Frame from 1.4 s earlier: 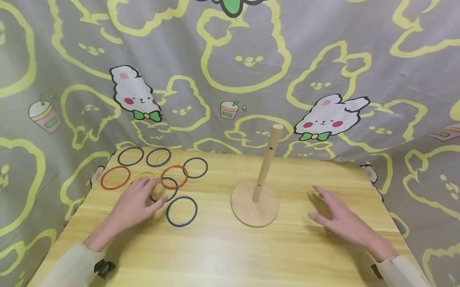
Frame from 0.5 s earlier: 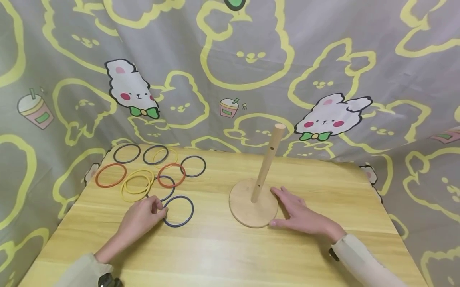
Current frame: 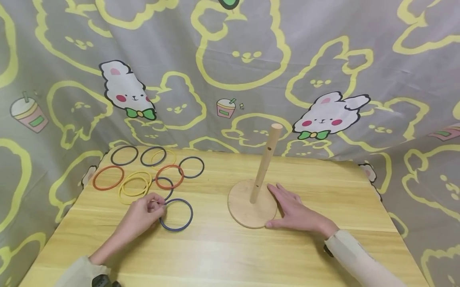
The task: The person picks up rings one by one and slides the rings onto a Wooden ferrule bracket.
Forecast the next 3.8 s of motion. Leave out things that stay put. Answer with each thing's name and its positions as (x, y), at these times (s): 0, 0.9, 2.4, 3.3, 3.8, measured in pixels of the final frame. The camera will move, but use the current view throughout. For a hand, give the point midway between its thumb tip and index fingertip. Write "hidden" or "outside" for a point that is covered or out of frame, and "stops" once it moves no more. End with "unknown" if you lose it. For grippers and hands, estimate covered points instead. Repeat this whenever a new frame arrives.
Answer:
blue ring: (176, 215) (195, 181) (270, 140) (257, 188) (252, 199)
left hand: (164, 209) (181, 173) (253, 129) (247, 179) (244, 192)

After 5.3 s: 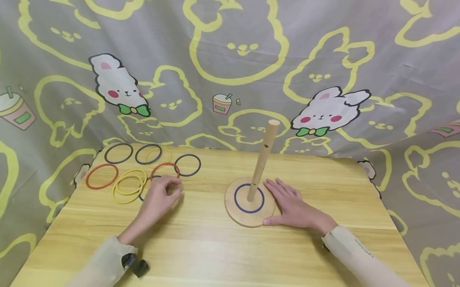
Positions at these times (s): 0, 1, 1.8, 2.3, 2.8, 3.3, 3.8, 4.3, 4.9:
red ring: (165, 174) (168, 176) (191, 176) (218, 161) (255, 133) (275, 143) (264, 169) (254, 190) (252, 196)
left hand: (181, 187) (168, 185) (177, 170) (197, 153) (229, 122) (253, 132) (248, 160) (242, 182) (241, 190)

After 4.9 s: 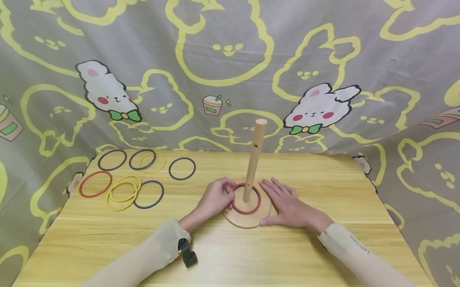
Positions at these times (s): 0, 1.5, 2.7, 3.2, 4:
blue ring: (182, 168) (182, 168) (206, 169) (218, 147) (257, 145)
left hand: (235, 191) (184, 179) (192, 159) (201, 134) (240, 135)

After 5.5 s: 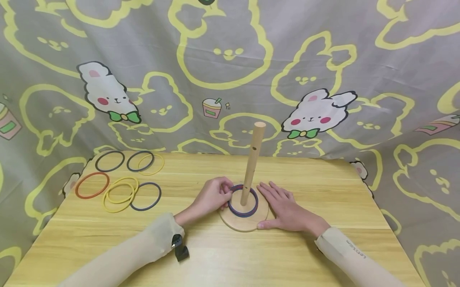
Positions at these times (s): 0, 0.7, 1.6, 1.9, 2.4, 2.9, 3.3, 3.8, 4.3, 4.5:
blue ring: (145, 196) (145, 196) (146, 196) (158, 196) (177, 199) (192, 185) (214, 159) (247, 135) (251, 162) (249, 171)
left hand: (233, 192) (208, 198) (153, 207) (162, 209) (172, 191) (179, 174) (196, 146) (227, 125) (236, 153) (235, 162)

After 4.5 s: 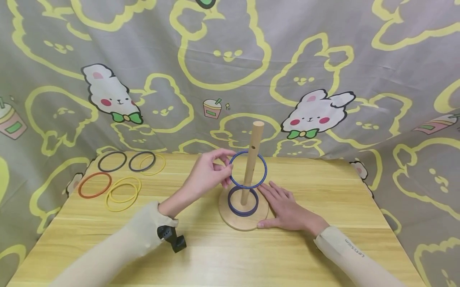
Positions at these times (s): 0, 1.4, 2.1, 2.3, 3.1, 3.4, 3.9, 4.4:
blue ring: (248, 170) (243, 198) stops
yellow ring: (121, 197) (121, 197) (121, 197) (121, 197) (127, 201) (141, 205) (164, 204) (204, 186)
left hand: (235, 162) (221, 193) (169, 199) (149, 201) (130, 215) (142, 207) (166, 193) (190, 170)

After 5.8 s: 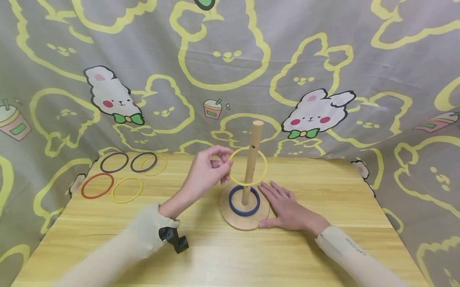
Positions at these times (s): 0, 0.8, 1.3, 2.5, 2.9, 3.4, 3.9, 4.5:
yellow ring: (248, 166) (243, 197) stops
yellow ring: (127, 190) (127, 190) (127, 190) (127, 190) (138, 196) (159, 198) (198, 185) (242, 140)
left hand: (233, 159) (232, 190) (234, 192) (137, 196) (143, 208) (163, 193) (184, 172) (224, 127)

